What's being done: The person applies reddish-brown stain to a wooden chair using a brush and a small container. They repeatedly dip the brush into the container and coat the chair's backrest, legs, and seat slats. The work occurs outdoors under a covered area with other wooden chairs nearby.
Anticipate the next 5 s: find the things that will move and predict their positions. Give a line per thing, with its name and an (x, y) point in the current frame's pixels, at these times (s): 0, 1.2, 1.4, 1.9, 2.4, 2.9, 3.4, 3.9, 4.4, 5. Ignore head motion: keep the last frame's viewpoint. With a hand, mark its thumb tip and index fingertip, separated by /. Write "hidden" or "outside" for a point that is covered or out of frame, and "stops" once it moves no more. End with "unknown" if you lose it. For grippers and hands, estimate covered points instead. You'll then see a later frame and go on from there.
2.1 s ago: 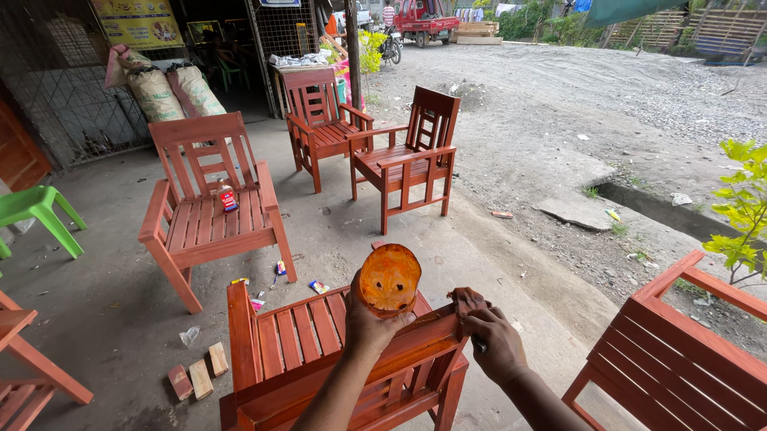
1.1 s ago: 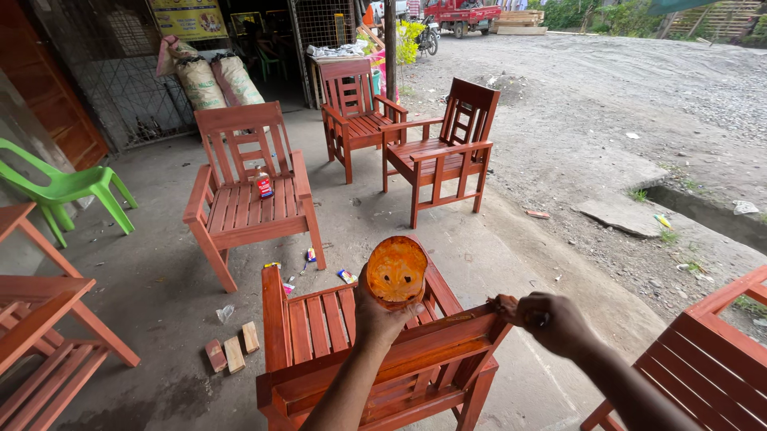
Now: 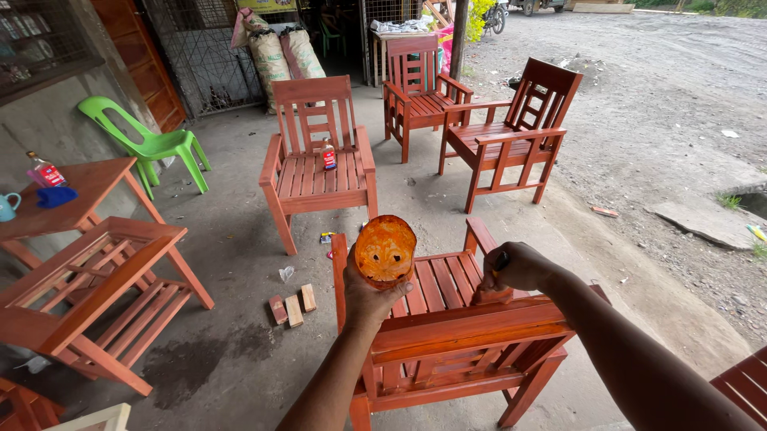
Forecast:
small orange-stained plastic container: (385, 250) (349, 260) (348, 262) (340, 285) (321, 287) (281, 260) (295, 228) (318, 194) (359, 174) (411, 192)
paintbrush with yellow and black handle: (494, 278) (400, 340) (393, 336) (406, 274) (323, 264) (278, 282) (289, 239) (312, 192) (341, 151) (400, 174)
left hand: (411, 283)/(364, 246) (376, 295)/(327, 254) (376, 300)/(327, 258) (358, 304)/(318, 262) (337, 299)/(299, 259) (291, 286)/(270, 247) (303, 254)/(285, 215) (328, 214)/(315, 178) (361, 192)/(355, 156) (405, 215)/(411, 175)
right hand: (497, 287)/(492, 286) (401, 347)/(401, 352) (399, 347)/(397, 352) (409, 287)/(409, 284) (324, 277)/(316, 272) (274, 287)/(272, 288) (285, 244)/(282, 244) (308, 194)/(303, 194) (339, 157)/(338, 152) (399, 179)/(401, 174)

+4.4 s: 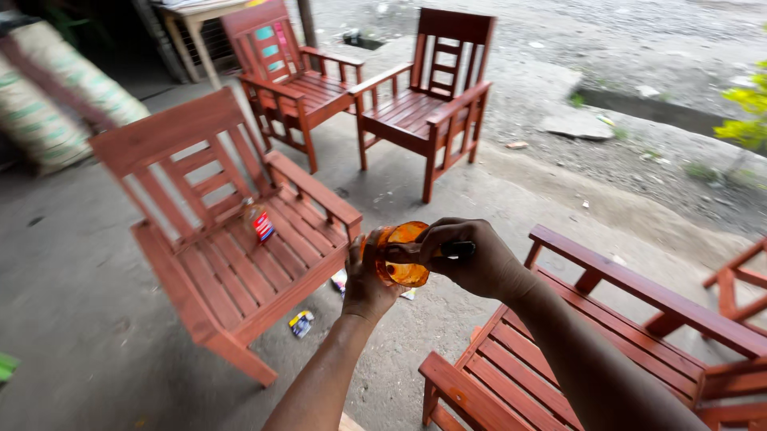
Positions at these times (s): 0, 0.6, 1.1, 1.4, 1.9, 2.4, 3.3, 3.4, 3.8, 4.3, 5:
small orange-stained plastic container: (401, 254) (483, 244) (531, 305) (513, 312) (474, 311) (455, 321) (573, 414) (585, 421) outside (583, 427) (460, 342)
paintbrush with yellow and black handle: (425, 251) (517, 240) (619, 367) (602, 419) outside (455, 396) outside outside outside outside (475, 408)
left hand: (413, 279)/(385, 230) (489, 278)/(470, 219) (505, 280)/(520, 281) (484, 289)/(497, 287) (482, 349)/(461, 287) (460, 354)/(444, 297) (551, 393)/(552, 375) outside/(580, 388) (573, 396)/(578, 388) outside/(584, 391) (463, 362)/(451, 307)
right hand: (427, 265)/(424, 258) (520, 249)/(523, 241) (655, 395)/(667, 399) outside outside (456, 389)/(463, 391) outside outside outside outside (465, 406)/(465, 406)

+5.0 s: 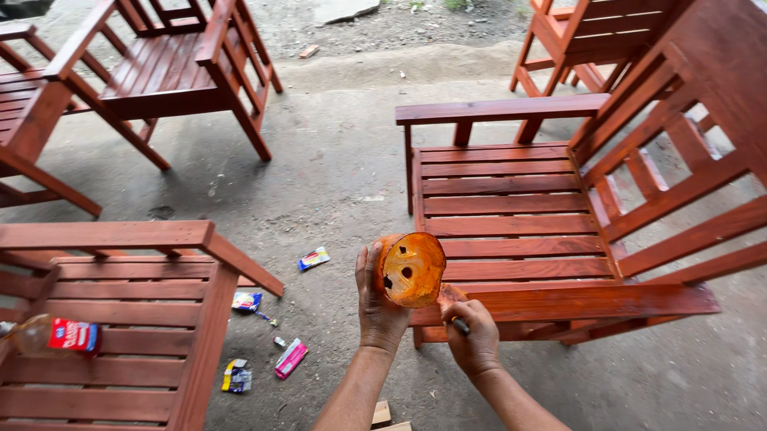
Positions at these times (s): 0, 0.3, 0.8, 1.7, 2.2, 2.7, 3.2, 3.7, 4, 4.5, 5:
small orange-stained plastic container: (410, 271) (378, 276) (391, 264) (484, 218) (594, 215) (654, 225) (663, 228) (644, 229) (639, 227) (641, 222) (637, 227)
paintbrush with yellow and black handle: (455, 311) (421, 317) (478, 260) (507, 260) (647, 233) outside (763, 341) (709, 326) (715, 321) (728, 319) (719, 312)
left hand: (423, 285)/(380, 246) (395, 293)/(350, 254) (402, 281)/(359, 235) (492, 250)/(462, 188) (593, 249)/(579, 175) (644, 254)/(641, 180) (680, 244)/(653, 194) (637, 261)/(636, 193) (633, 258)/(630, 189) (641, 255)/(635, 185) (632, 259)/(628, 190)
right hand: (447, 317)/(447, 318) (413, 325)/(413, 323) (481, 279)/(479, 275) (489, 263)/(489, 262) (633, 234)/(642, 232) outside outside (714, 328)/(732, 336) (712, 318)/(727, 327) (724, 316)/(733, 323) (717, 307)/(722, 313)

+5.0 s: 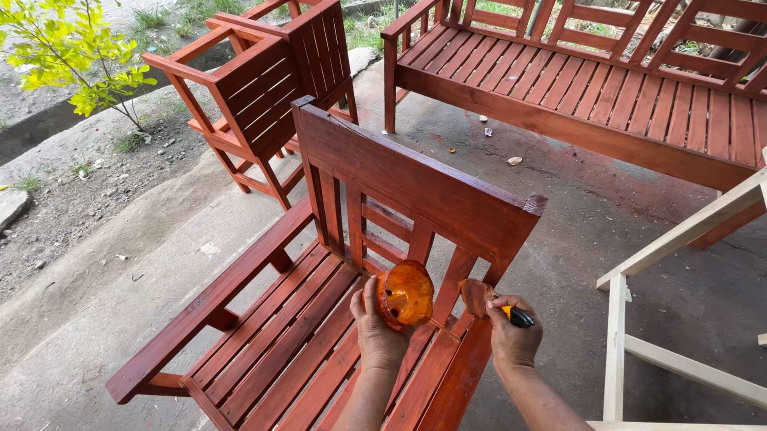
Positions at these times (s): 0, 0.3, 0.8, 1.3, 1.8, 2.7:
small orange-stained plastic container: (404, 295) (402, 293) (403, 295) (405, 294) (432, 297) (432, 289)
paintbrush with yellow and black handle: (493, 305) (496, 310) (494, 300) (530, 291) (523, 289) (458, 319)
left hand: (423, 319)/(374, 275) (424, 316)/(374, 271) (421, 319)/(375, 272) (425, 307)/(376, 268) (458, 323)/(415, 265) (462, 324)/(411, 260)
right hand: (488, 302)/(494, 306) (490, 312)/(494, 315) (489, 297)/(495, 301) (556, 290)/(565, 288) (540, 294)/(547, 292) (454, 323)/(450, 333)

